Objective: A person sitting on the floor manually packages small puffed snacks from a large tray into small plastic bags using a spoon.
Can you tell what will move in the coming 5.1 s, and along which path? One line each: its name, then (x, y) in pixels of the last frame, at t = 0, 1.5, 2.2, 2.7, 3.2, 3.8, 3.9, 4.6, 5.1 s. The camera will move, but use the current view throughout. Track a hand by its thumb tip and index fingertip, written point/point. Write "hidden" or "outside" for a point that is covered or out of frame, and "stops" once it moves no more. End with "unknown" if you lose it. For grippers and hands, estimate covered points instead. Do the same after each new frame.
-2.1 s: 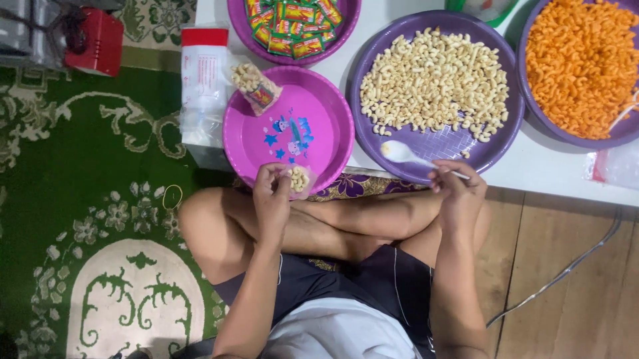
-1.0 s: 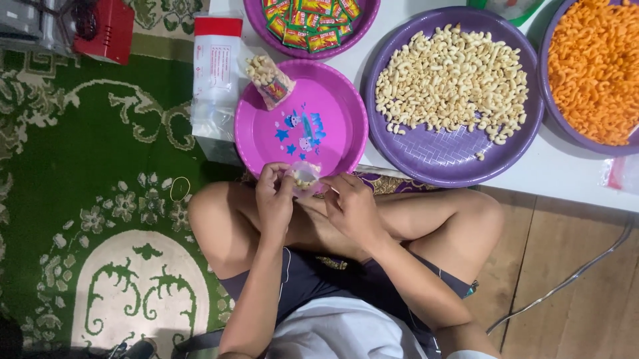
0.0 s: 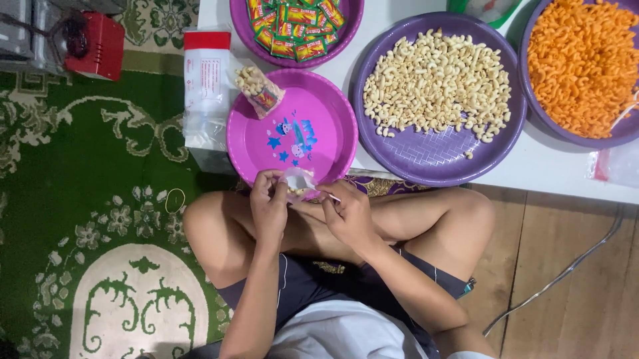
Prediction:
white plastic spoon: (310, 186) (481, 149) (454, 157) (320, 195) (310, 189) (308, 188) (310, 185) (316, 191) (462, 165)
right hand: (324, 198)/(313, 192) (500, 164)/(497, 156) (486, 171)/(481, 163) (343, 203)/(328, 196) (323, 197)/(313, 190) (322, 196)/(313, 193) (322, 193)/(314, 191) (337, 201)/(326, 198) (484, 181)/(478, 173)

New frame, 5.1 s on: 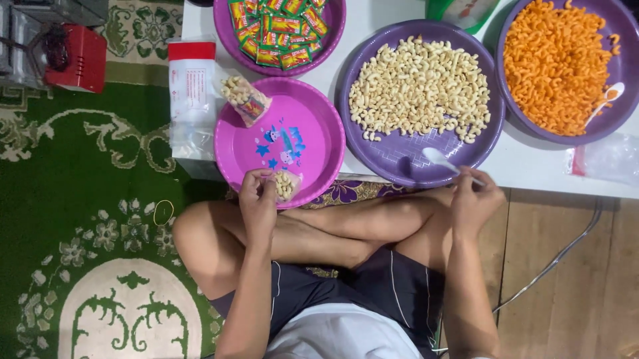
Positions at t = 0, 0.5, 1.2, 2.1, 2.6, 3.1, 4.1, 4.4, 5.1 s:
white plastic spoon: (445, 163) (440, 147) (436, 158) (299, 193) (294, 193) (294, 192) (294, 191) (293, 194) (293, 186)
right hand: (467, 177)/(461, 170) (458, 159)/(455, 153) (458, 172)/(454, 166) (309, 202)/(298, 193) (301, 198)/(291, 194) (304, 200)/(295, 194) (301, 198)/(292, 195) (305, 200)/(296, 200) (309, 194)/(301, 191)

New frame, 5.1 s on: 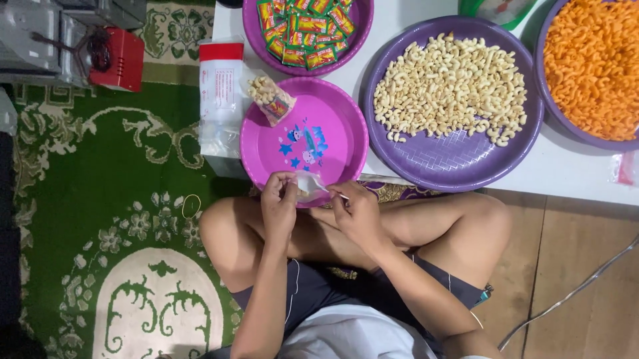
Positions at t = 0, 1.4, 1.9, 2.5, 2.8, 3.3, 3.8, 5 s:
white plastic spoon: (318, 186) (315, 194) (472, 164) (489, 143) (487, 145) (481, 144) (474, 143) (321, 194)
right hand: (334, 195)/(326, 192) (329, 205)/(322, 199) (492, 179)/(485, 175) (506, 156)/(503, 150) (506, 158)/(503, 152) (500, 156)/(498, 151) (496, 155)/(493, 150) (328, 202)/(319, 197)

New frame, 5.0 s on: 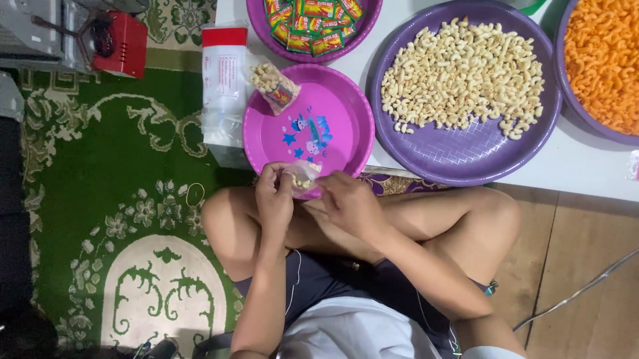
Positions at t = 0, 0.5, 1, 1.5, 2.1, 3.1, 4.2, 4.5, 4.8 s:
white plastic spoon: (316, 182) (314, 184) (313, 183) (316, 177) (406, 159) (437, 140) stops
small clear plastic bag of puffed snacks: (304, 177) (303, 178) (302, 176) (302, 175) (300, 173) (335, 237) (340, 298) (340, 289) (330, 251)
left hand: (289, 173)/(291, 166) (288, 173)/(290, 167) (288, 172)/(289, 167) (289, 174)/(290, 168) (291, 172)/(293, 163) (314, 221)/(320, 209) (334, 288)/(326, 283) (334, 284)/(334, 284) (331, 258)/(329, 246)
right hand: (325, 192)/(316, 186) (323, 190)/(315, 188) (327, 192)/(320, 188) (332, 188)/(324, 183) (433, 179)/(424, 173) (355, 233)/(350, 232) (350, 290)/(353, 285) (354, 278)/(355, 277) (343, 239)/(344, 245)

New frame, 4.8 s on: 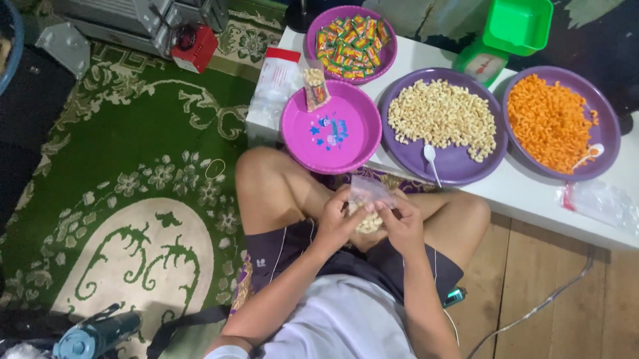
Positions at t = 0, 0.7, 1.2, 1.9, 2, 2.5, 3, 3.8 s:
small clear plastic bag of puffed snacks: (367, 209) (357, 196) (372, 201) (371, 205) (372, 206) (376, 198) (374, 204) (357, 182)
left hand: (373, 206)/(369, 203) (351, 186)/(350, 191) (379, 189)/(372, 189) (367, 195)/(367, 196) (367, 196)/(368, 196) (381, 202)/(376, 192) (373, 193)/(372, 194) (345, 186)/(353, 183)
right hand: (376, 203)/(375, 210) (367, 191)/(366, 192) (379, 191)/(380, 198) (377, 197)/(377, 196) (380, 197)/(380, 202) (388, 189)/(388, 199) (385, 192)/(383, 198) (377, 171)/(374, 169)

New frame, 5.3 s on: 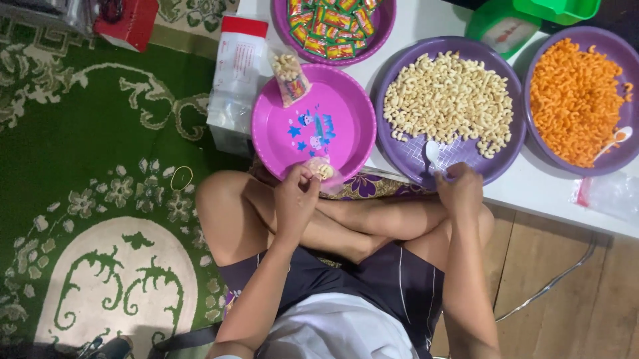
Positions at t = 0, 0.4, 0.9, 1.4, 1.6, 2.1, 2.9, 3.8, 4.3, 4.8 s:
white plastic spoon: (435, 161) (435, 160) (439, 157) (408, 167) (372, 179) (339, 181) (333, 175) (461, 156) stops
right hand: (437, 176)/(449, 173) (440, 172)/(441, 168) (444, 170)/(445, 166) (418, 182)/(416, 176) (385, 197)/(381, 187) (350, 195)/(348, 189) (348, 181)/(340, 178) (477, 165)/(474, 161) (477, 163)/(471, 159) (483, 165)/(479, 161)

